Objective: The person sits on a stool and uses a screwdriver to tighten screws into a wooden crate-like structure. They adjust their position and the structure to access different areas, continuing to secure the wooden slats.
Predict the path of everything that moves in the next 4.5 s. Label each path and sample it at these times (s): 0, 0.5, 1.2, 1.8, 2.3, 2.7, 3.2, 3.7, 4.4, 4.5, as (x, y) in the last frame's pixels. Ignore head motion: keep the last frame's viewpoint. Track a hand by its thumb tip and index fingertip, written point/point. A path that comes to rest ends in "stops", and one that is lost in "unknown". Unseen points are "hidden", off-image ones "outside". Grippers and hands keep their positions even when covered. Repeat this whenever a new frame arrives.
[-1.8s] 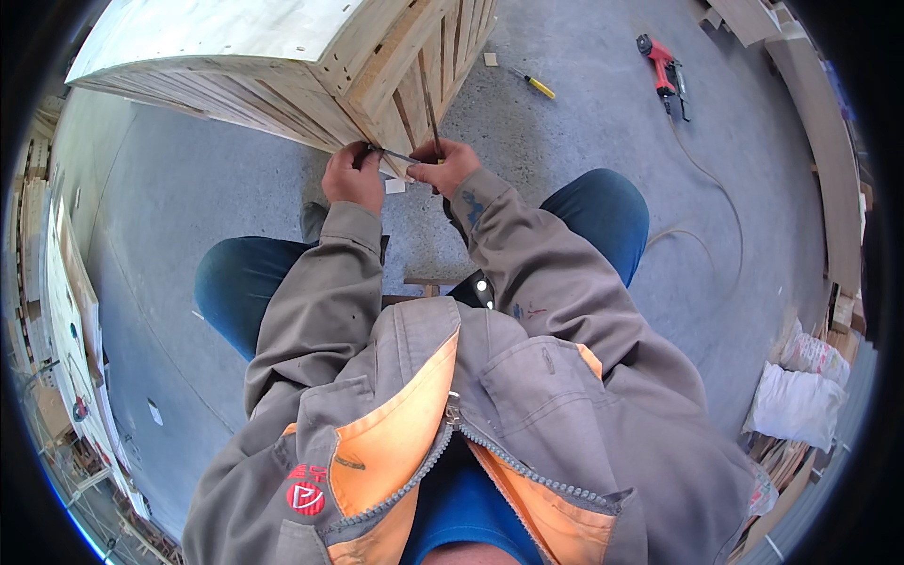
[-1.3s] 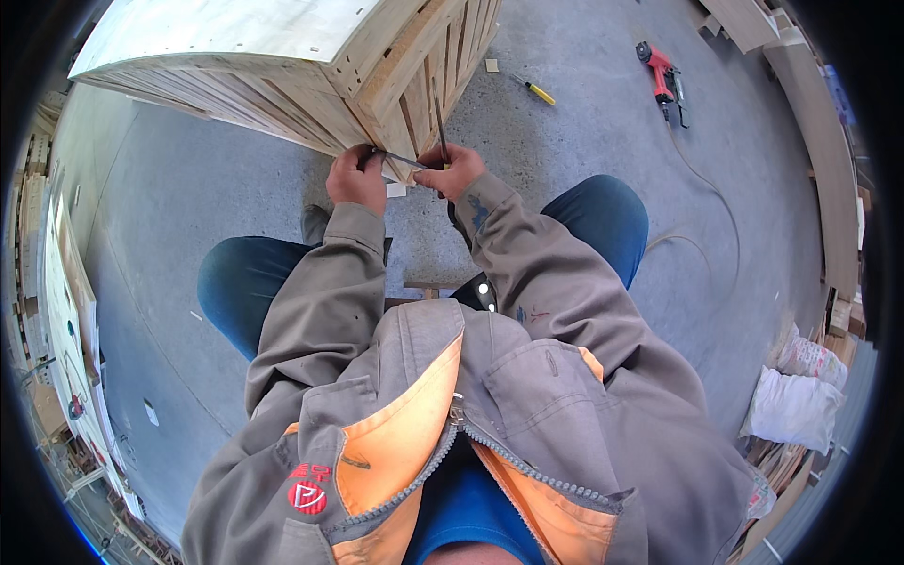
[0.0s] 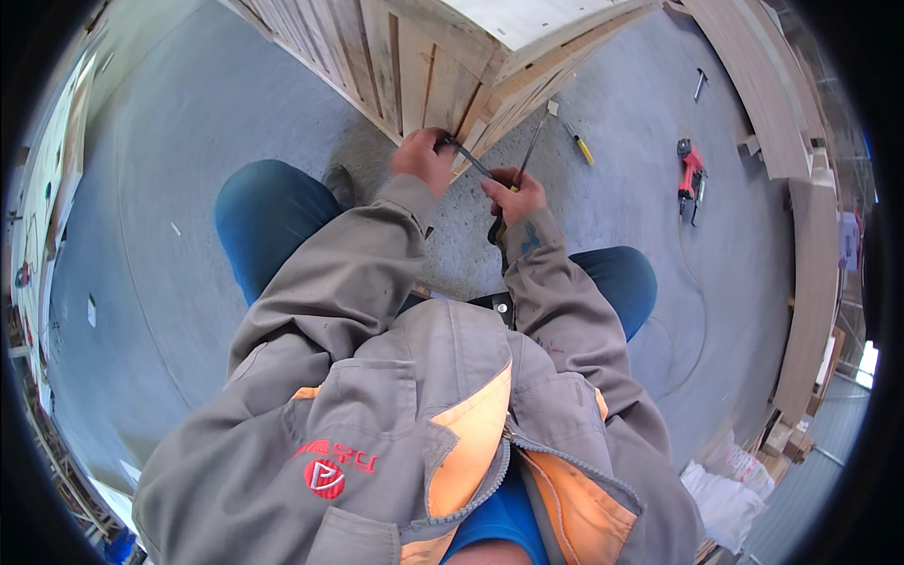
gray metal hasp latch: (468, 155) (472, 155) (513, 151) (443, 132) (313, 111) (140, 218) (94, 434) (96, 385) (115, 337) (115, 336)
black and yellow handled screwdriver: (517, 184) (518, 188) (523, 190) (456, 220) (437, 214) (431, 203) (436, 193) (437, 201) (440, 207) (443, 214)
left hand: (450, 145)/(444, 136) (459, 149)/(451, 135) (515, 163)/(510, 149) (445, 138)/(442, 130) (324, 111)/(329, 105) (137, 209)/(148, 201) (99, 458)/(100, 451) (97, 411)/(97, 403) (110, 356)/(111, 347) (112, 353)/(114, 343)
right hand: (486, 183)/(490, 177) (492, 178)/(493, 178) (501, 180)/(501, 178) (452, 196)/(432, 196) (428, 196)/(428, 192) (423, 189)/(418, 184) (423, 175)/(417, 175) (429, 181)/(422, 173) (436, 184)/(430, 178) (430, 194)/(427, 187)

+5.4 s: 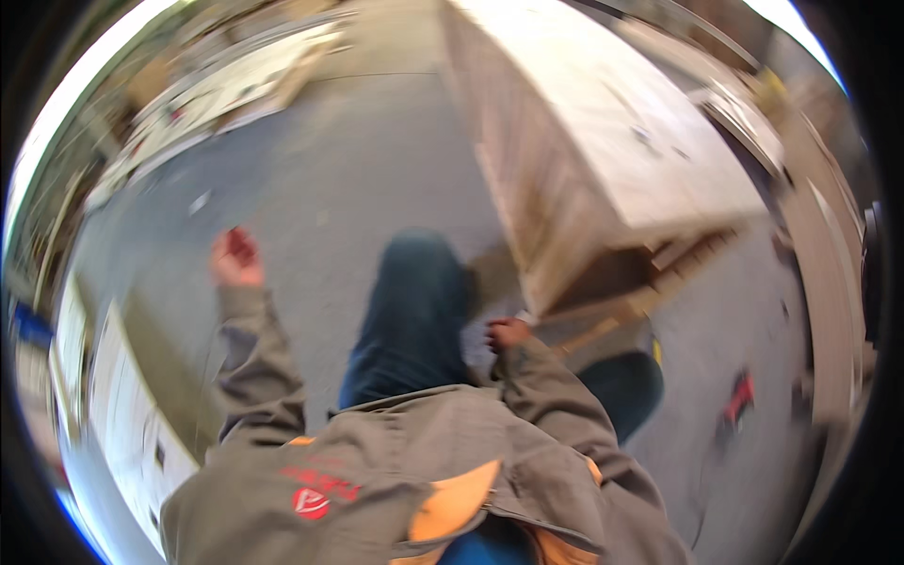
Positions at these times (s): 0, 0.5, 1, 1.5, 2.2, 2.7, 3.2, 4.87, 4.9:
gray metal hasp latch: (260, 215) (281, 206) (295, 197) (388, 230) (357, 234) (329, 292) (351, 285) (372, 298) (374, 298)
black and yellow handled screwdriver: (481, 330) (471, 322) (451, 350) hidden hidden hidden (453, 365) (542, 326) (543, 323)
slatted wooden crate door: (650, 294) (650, 294) (650, 294) (650, 294) (650, 294) (650, 294) (650, 294) (598, 262) (602, 261)
small wooden stool: hidden (451, 378) (443, 384) (425, 390) (415, 409) (389, 417) hidden hidden hidden
left hand: (218, 235)/(222, 235) (250, 209)/(259, 206) (266, 188)/(276, 187) (357, 203)/(367, 200) (339, 210)/(352, 215) (312, 260)/(323, 257) (331, 255)/(335, 253) (371, 284)/(379, 279) (370, 283)/(378, 278)
right hand: (488, 331)/(485, 326) (466, 336)/(461, 337) (455, 382)/(461, 375) (434, 416)/(439, 408) (393, 438)/(400, 435) (376, 444)/(388, 438) (426, 378)/(436, 382) (547, 298)/(561, 286) (544, 294)/(558, 283)

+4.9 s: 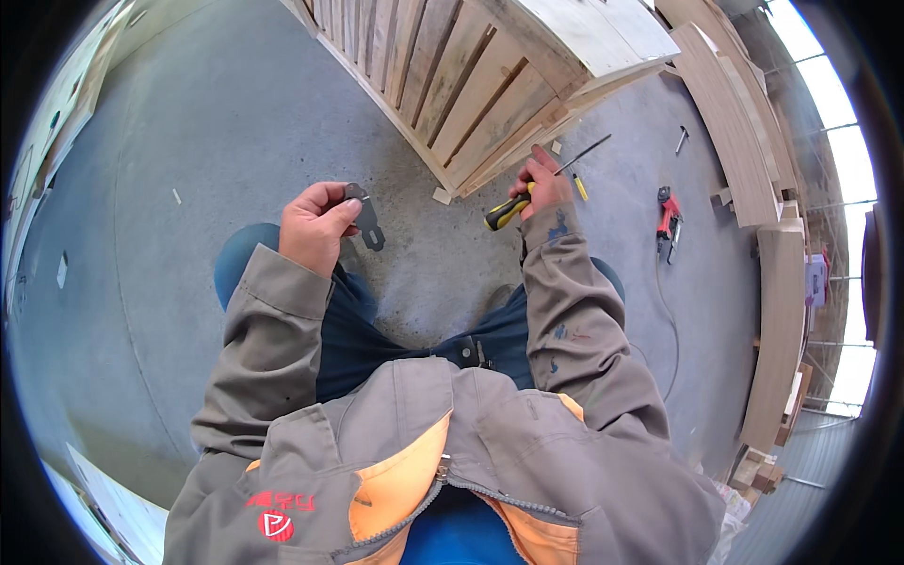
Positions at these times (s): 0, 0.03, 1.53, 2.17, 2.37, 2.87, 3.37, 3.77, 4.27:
gray metal hasp latch: (364, 218) (367, 216) (370, 217) (409, 178) (434, 153) (455, 165) (445, 160) (447, 162) (456, 180)
black and yellow handled screwdriver: (531, 194) (532, 191) (528, 189) (507, 198) (506, 199) (509, 204) stops
slatted wooden crate door: (558, 124) (561, 122) (563, 122) (582, 118) (581, 121) stops
left hand: (359, 199)/(363, 190) (357, 199)/(361, 190) (373, 202)/(375, 193) (398, 160)/(398, 153) (425, 133)/(425, 120) (451, 146)/(447, 138) (438, 140)/(436, 134) (440, 141)/(437, 132) (459, 150)/(456, 145)
right hand: (534, 165)/(537, 151) (531, 162)/(534, 149) (533, 169)/(537, 156) (509, 162)/(510, 146) (509, 163)/(509, 149) (508, 167)/(509, 153) (516, 165)/(517, 156) (520, 169)/(521, 161) (514, 167)/(513, 159)

